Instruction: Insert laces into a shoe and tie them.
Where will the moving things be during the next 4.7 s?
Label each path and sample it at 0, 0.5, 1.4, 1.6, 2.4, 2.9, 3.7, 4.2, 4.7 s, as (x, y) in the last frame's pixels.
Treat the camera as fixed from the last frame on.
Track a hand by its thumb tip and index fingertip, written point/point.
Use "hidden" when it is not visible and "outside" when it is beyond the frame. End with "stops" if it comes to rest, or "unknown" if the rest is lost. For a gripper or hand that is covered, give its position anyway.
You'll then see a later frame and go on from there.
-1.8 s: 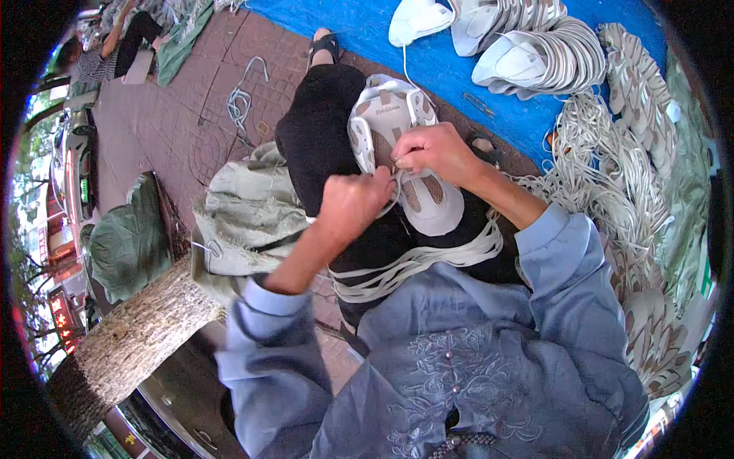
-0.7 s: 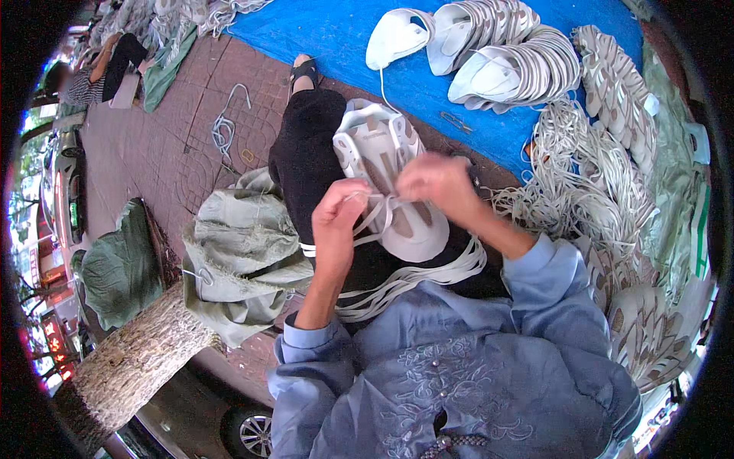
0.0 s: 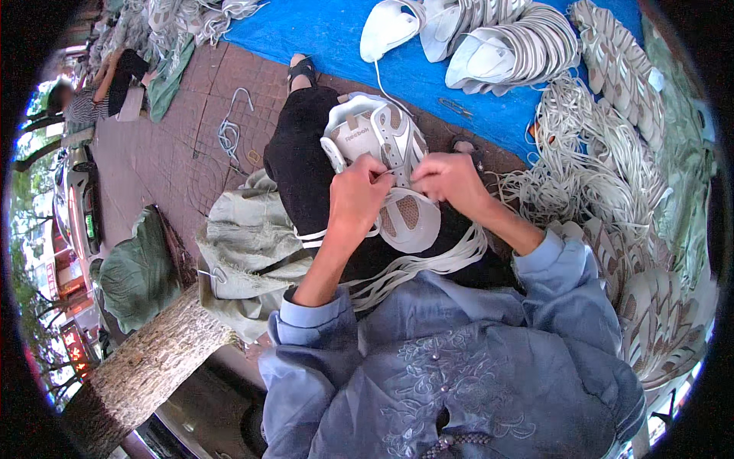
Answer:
white flat shoelace: (397, 189) (394, 187) (409, 169) (410, 168) (404, 175) (401, 170) (403, 167) (397, 183) (406, 178)
left hand: (385, 178)/(379, 174) (394, 153)/(388, 153) (405, 170)/(406, 168) (405, 170)/(408, 167) (396, 169)/(405, 164) (389, 172)/(397, 163) (401, 168)/(399, 164) (403, 173)/(401, 168) (392, 170)/(394, 163)
right hand: (419, 187)/(419, 183) (421, 189)/(419, 181) (420, 184)/(427, 182) (420, 183)/(425, 181) (417, 176)/(418, 151) (416, 183)/(417, 163) (421, 176)/(426, 170) stops

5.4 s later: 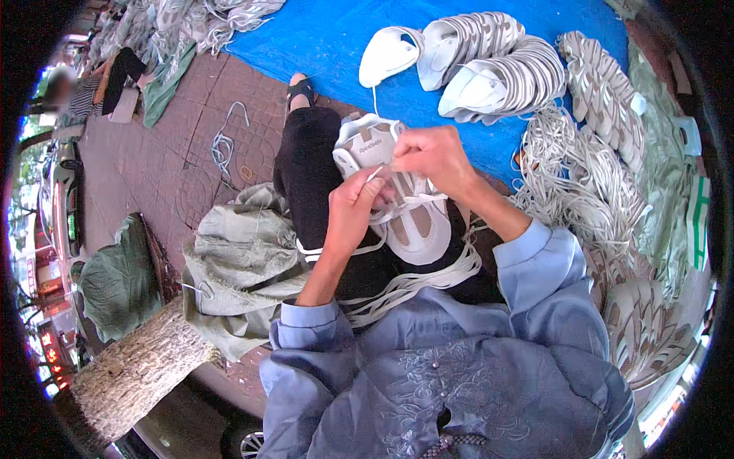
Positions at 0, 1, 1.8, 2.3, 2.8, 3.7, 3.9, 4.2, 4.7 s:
white flat shoelace: (397, 204) (342, 165) (395, 158) (388, 175) (381, 179) (387, 180) (385, 161) (383, 178) (386, 184)
left hand: (379, 182)/(386, 174) outside (406, 286)/(419, 260) (389, 252)/(376, 233) (349, 231)/(350, 211) (379, 150)/(371, 133) (379, 119)/(396, 126) (348, 122)/(367, 124) (345, 118)/(362, 120)
right hand: (399, 164)/(402, 161) (348, 185)/(331, 168) (360, 21)/(354, 31) (377, 22)/(373, 33) (416, 8)/(413, 20) outside outside/(307, 5) (435, 206)/(441, 202) (427, 206)/(427, 202)

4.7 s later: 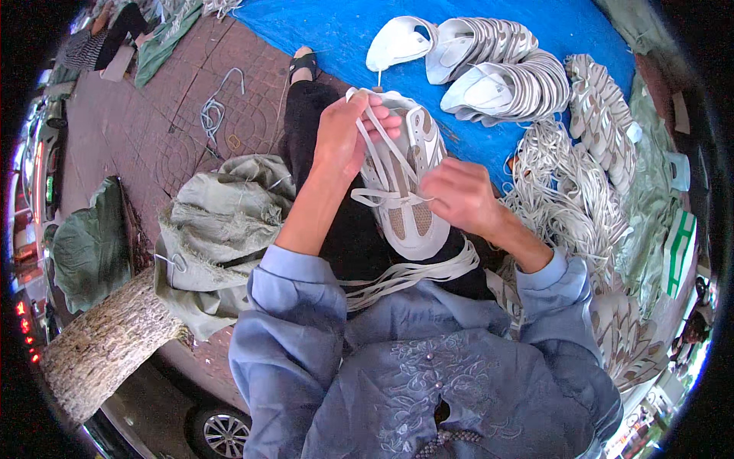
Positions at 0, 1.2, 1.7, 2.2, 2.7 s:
white and beige sneaker upper: (407, 176) (410, 161) (412, 155) (405, 171) (405, 166)
white flat shoelace: (395, 166) (378, 109) (385, 92) (440, 145) (438, 140)
left hand: (363, 93)/(379, 98) (314, 6)/(324, 17) outside (156, 117)/(163, 104) (387, 187)/(391, 169)
right hand: (431, 194)/(433, 190) (438, 153)/(435, 146) (382, 103)/(380, 118) (560, 2)/outside (582, 20)/(566, 7)

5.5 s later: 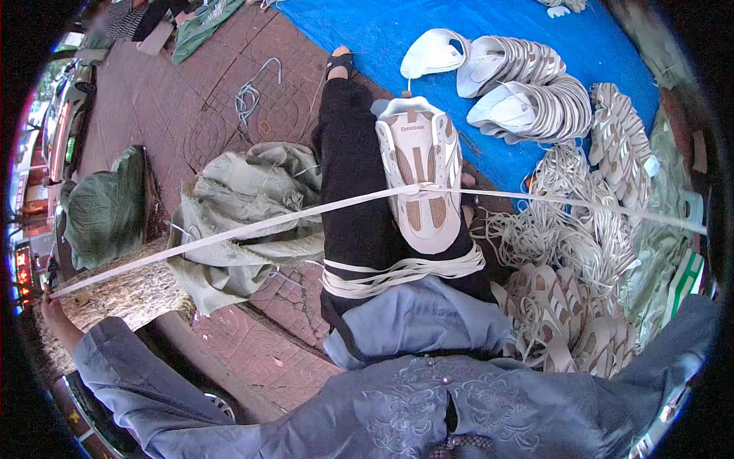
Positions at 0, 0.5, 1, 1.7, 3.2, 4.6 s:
white flat shoelace: (420, 189) (392, 186) (399, 194) (414, 186) (417, 187) (423, 179)
left hand: (47, 261)/(50, 253) (340, 167)/(344, 160) (380, 190)/(380, 189) (390, 194)/(390, 185) (407, 167)/(407, 166) (421, 172)/(415, 175)

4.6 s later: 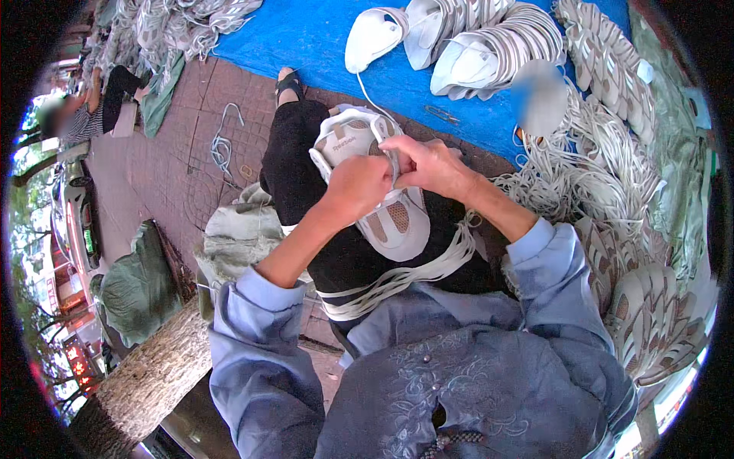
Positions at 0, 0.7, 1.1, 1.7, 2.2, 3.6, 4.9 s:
white flat shoelace: (390, 184) (337, 200) (374, 184) (371, 190) (375, 175) (384, 189) (368, 188)
left hand: (385, 177)/(382, 181) (275, 168)/(275, 158) (136, 285)/(133, 289) (355, 214)/(353, 205) (346, 205)/(346, 195) (378, 198)/(377, 193) (264, 218)/(265, 210)
right hand: (396, 183)/(392, 159) (357, 182)/(355, 181) outside (396, 181)/(387, 176) (431, 104)/(418, 99) (403, 195)/(388, 178) (407, 183)/(407, 177)

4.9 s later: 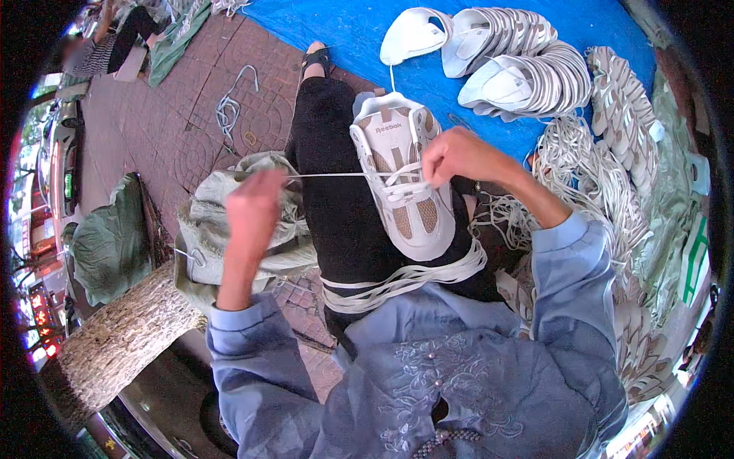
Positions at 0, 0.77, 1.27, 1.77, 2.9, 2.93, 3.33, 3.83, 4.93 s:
white and beige sneaker upper: (404, 176) (403, 176) (370, 191) (387, 178) (402, 179) stops
white flat shoelace: (401, 181) (403, 181) (372, 201) (386, 185) (393, 192) (393, 192) (400, 189) (407, 187) (406, 184)
left hand: (280, 191)/(285, 182) (201, 161)/(210, 143) (98, 274)/(101, 267) (124, 240)/(127, 231) (373, 196)/(371, 191) (374, 197)/(372, 191) (374, 188)/(370, 189) (398, 160)/(396, 163) (401, 171)/(396, 175)
right hand: (439, 185)/(439, 179) (527, 98)/(514, 88) unknown

